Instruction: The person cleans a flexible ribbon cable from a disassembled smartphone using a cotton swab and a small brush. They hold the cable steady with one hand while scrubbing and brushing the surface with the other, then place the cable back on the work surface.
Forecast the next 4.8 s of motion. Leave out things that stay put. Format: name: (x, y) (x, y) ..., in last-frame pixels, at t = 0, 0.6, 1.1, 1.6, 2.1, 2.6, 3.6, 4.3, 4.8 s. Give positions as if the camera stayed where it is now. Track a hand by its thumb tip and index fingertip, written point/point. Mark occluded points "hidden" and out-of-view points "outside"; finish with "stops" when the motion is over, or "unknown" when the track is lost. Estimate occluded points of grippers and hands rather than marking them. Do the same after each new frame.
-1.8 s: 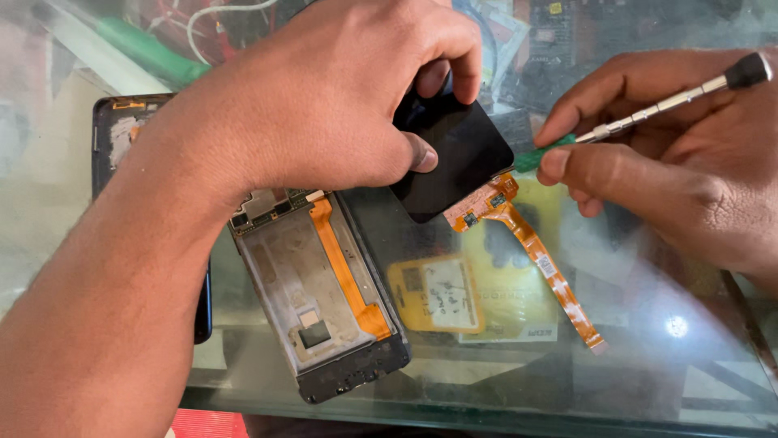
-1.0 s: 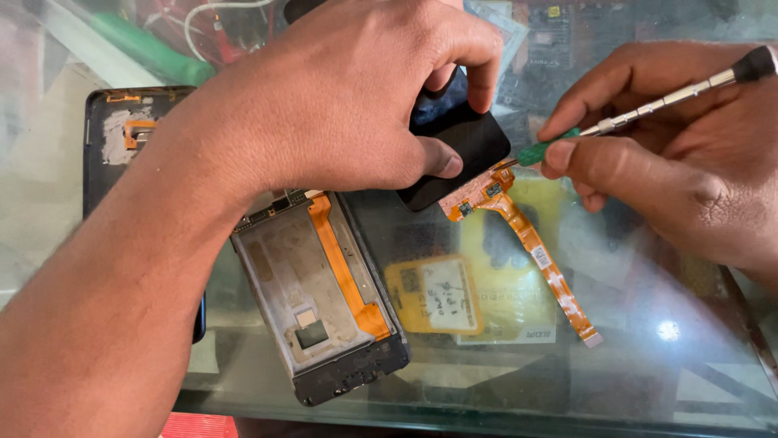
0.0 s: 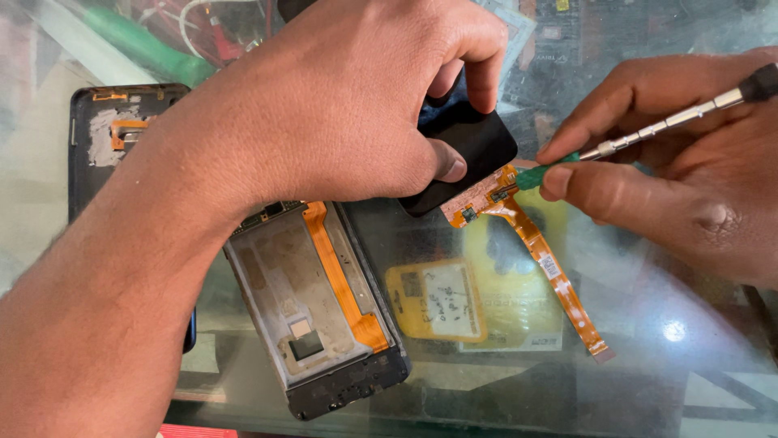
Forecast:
precision screwdriver with green grip: (642, 134) (643, 136) (644, 127) (642, 133) (646, 128) (647, 128) (647, 127) (649, 153) (653, 158)
right hand: (563, 180)/(560, 164) (558, 181)/(559, 164) (571, 171)/(566, 164) (560, 175)/(561, 164) (576, 167)/(572, 159) (574, 165)/(572, 160) (573, 166)/(573, 167) (568, 183)/(561, 170) (576, 189)/(565, 192)

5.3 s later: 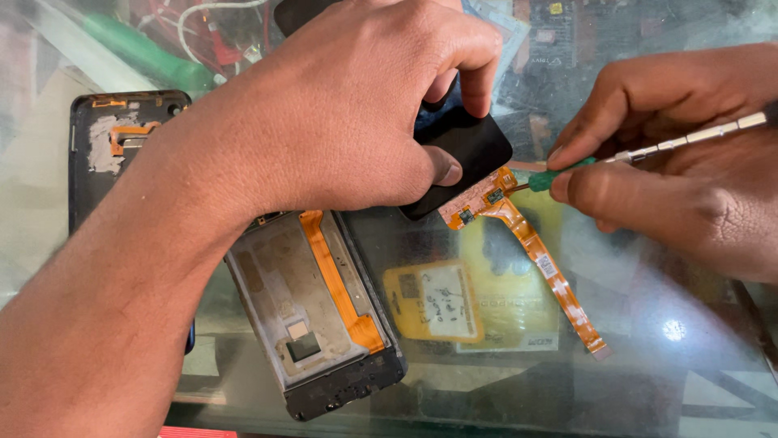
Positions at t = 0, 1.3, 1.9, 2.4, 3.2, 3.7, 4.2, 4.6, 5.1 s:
precision screwdriver with green grip: (644, 151) (611, 183) (634, 139) (641, 115) (634, 176) (634, 171) (646, 156) (643, 152) (590, 108)
black phone screen with orange ribbon cable: (467, 151) (449, 151) (448, 146) (450, 152) stops
left hand: (446, 174)/(459, 109) (428, 197)/(450, 110) (434, 190)/(458, 101) (426, 182)/(462, 111) (421, 171)/(454, 100) stops
right hand: (570, 185)/(575, 170) (517, 173)/(513, 154) (564, 131)/(550, 105) (590, 114)/(561, 89) (568, 181)/(569, 173) (569, 179)/(567, 173) (582, 156)/(584, 155) (571, 150)/(576, 146) (611, 91)/(568, 77)

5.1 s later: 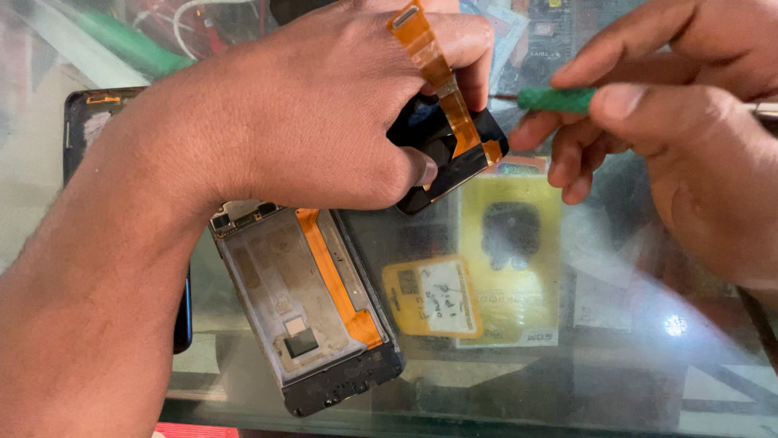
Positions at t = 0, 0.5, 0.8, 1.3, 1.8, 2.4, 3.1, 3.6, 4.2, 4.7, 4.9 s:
precision screwdriver with green grip: (590, 101) (529, 90) (530, 92) (632, 148) (623, 209) (621, 214) (621, 207) (620, 206) (621, 206) (617, 211) (614, 214)
black phone screen with orange ribbon cable: (447, 148) (448, 148) (455, 148) (459, 146) stops
left hand: (420, 166)/(456, 93) (401, 159)/(450, 97) (420, 157)/(448, 97) (450, 203)/(450, 105) (444, 205)/(456, 102) stops
right hand: (610, 83)/(567, 70) (615, 92)/(550, 115) (608, 95)/(552, 118) (593, 150)/(545, 134) (566, 223)/(554, 206) (570, 239)/(564, 216) (558, 231)/(560, 211) (558, 233)/(564, 208) (554, 230)/(558, 208) (556, 244)/(556, 222) (544, 248)/(550, 220)

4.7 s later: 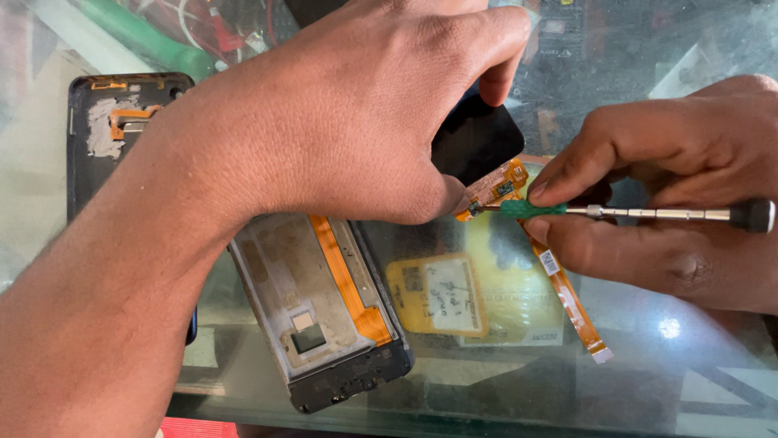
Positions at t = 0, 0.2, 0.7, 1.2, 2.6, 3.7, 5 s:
precision screwdriver with green grip: (625, 212) (623, 215) (609, 258) (621, 241) (631, 222) (617, 237) (613, 257)
left hand: (448, 195)/(467, 92) (446, 198)/(464, 95) (451, 191)/(477, 94) (461, 193)/(476, 93) (439, 178)/(472, 94) (443, 175)/(473, 93) (439, 170)/(477, 92)
right hand: (562, 244)/(563, 222) (550, 247)/(557, 219) (538, 268)/(558, 236) (549, 254)/(564, 225) (556, 230)/(559, 212) (551, 253)/(567, 238) (553, 259)/(563, 234)

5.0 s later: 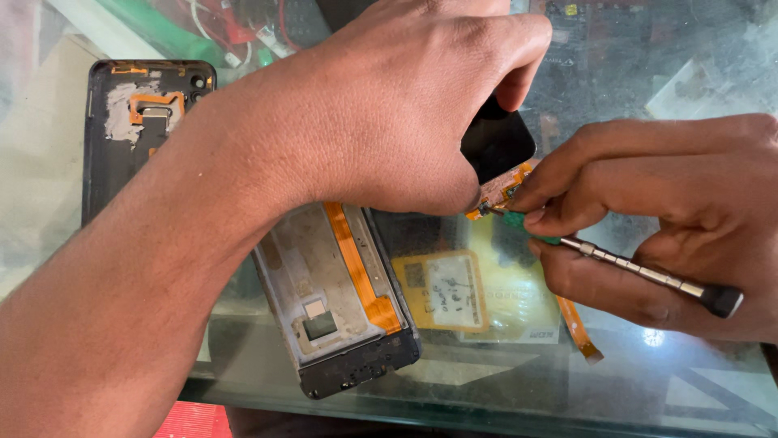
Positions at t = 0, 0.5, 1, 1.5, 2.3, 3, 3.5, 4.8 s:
precision screwdriver with green grip: (610, 258) (614, 252) (619, 242) (631, 220) (624, 225) (616, 253) (615, 257) (620, 191)
left hand: (444, 169)/(485, 95) (442, 179)/(487, 94) (438, 175)/(483, 95) (442, 182)/(484, 98) (450, 181)/(492, 96) (437, 169)/(496, 98) (451, 170)/(505, 92) (463, 181)/(486, 92)
right hand: (552, 258)/(562, 235) (545, 259)/(568, 249) (543, 257)/(557, 229) (553, 229)/(554, 219) (561, 253)/(561, 229) (549, 262)/(569, 240) (548, 261)/(538, 237) (546, 189)/(541, 168)

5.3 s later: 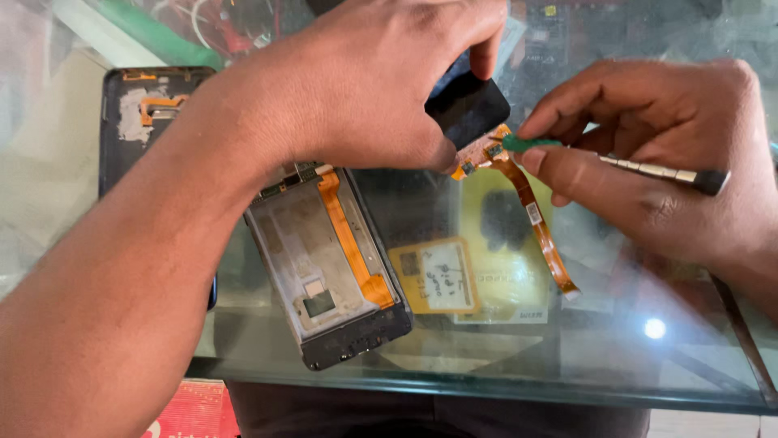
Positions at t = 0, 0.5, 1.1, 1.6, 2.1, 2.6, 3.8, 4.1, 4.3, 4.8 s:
precision screwdriver with green grip: (608, 161) (608, 151) (621, 150) (634, 131) (621, 145) (625, 143) (629, 130) (630, 137) stops
black phone screen with orange ribbon cable: (467, 112) (472, 105) (470, 109) (467, 110) (461, 113) (467, 112) (480, 97) stops
left hand: (456, 166)/(471, 68) (458, 159)/(469, 61) (454, 159)/(470, 70) (438, 157)/(464, 66) (455, 153)/(466, 68) (463, 151)/(460, 70) (471, 110)/(467, 58) stops
right hand: (535, 151)/(528, 129) (540, 157)/(538, 126) (550, 151)/(558, 136) (569, 130)/(564, 122) (540, 153)/(548, 135) (542, 153)/(544, 138) (547, 145)/(552, 136) (542, 148)/(548, 136) (550, 149)/(548, 135) (548, 151)/(550, 133)

